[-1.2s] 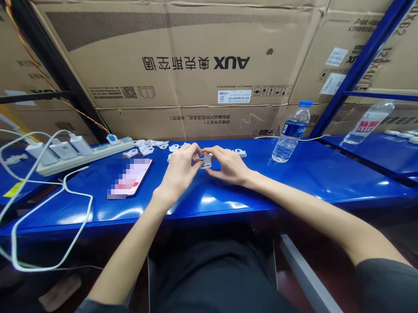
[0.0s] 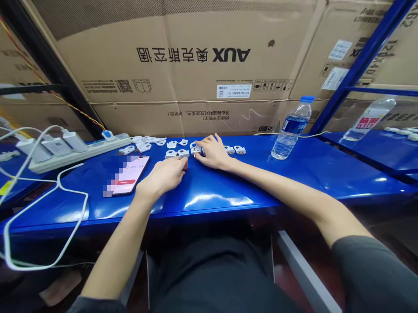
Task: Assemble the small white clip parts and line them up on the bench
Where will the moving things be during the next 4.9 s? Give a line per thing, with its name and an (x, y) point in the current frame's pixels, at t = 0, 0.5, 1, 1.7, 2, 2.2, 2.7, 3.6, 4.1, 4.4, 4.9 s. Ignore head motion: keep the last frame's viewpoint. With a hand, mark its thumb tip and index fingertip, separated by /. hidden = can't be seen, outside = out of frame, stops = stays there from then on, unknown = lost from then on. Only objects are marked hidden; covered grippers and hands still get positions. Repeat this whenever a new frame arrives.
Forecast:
small white plastic clip: (183, 153) (183, 153) (185, 154) (197, 168) (195, 157) (194, 156) (194, 154) (194, 149) (181, 152) stops
left hand: (181, 170)/(185, 171) (178, 167)/(180, 172) (177, 165)/(179, 166) (188, 159)/(188, 162) (189, 159)/(192, 159) (187, 157)/(191, 157) (191, 153)/(189, 153) (186, 165)/(181, 164) (178, 173)/(175, 175) (179, 172)/(176, 173) (175, 171)/(173, 172)
right hand: (195, 152)/(195, 143) (194, 153)/(194, 148) (190, 158)/(186, 155) (202, 172)/(201, 170) (201, 164)/(199, 161) (200, 163)/(197, 160) (199, 162)/(197, 160) (199, 152)/(198, 150) (184, 152)/(182, 149) (185, 155)/(185, 153) (186, 152)/(182, 150)

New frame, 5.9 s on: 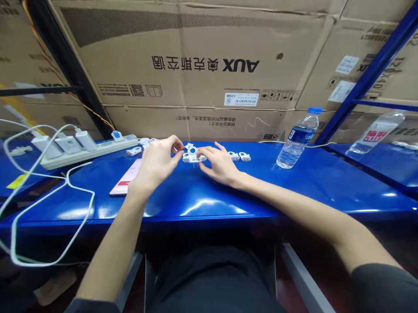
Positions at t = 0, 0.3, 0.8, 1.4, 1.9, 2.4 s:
small white plastic clip: (193, 154) (197, 156) (196, 155) (194, 151) (178, 153) (179, 153)
left hand: (183, 150)/(184, 148) (191, 152)/(193, 153) (190, 154)/(192, 157) (186, 148)/(184, 148) (174, 138)/(171, 141) (175, 143)/(172, 145)
right hand: (202, 161)/(196, 158) (203, 161)/(197, 145) (199, 161)/(194, 149) (199, 160)/(198, 156) (178, 154)/(178, 152) (179, 157)/(179, 153)

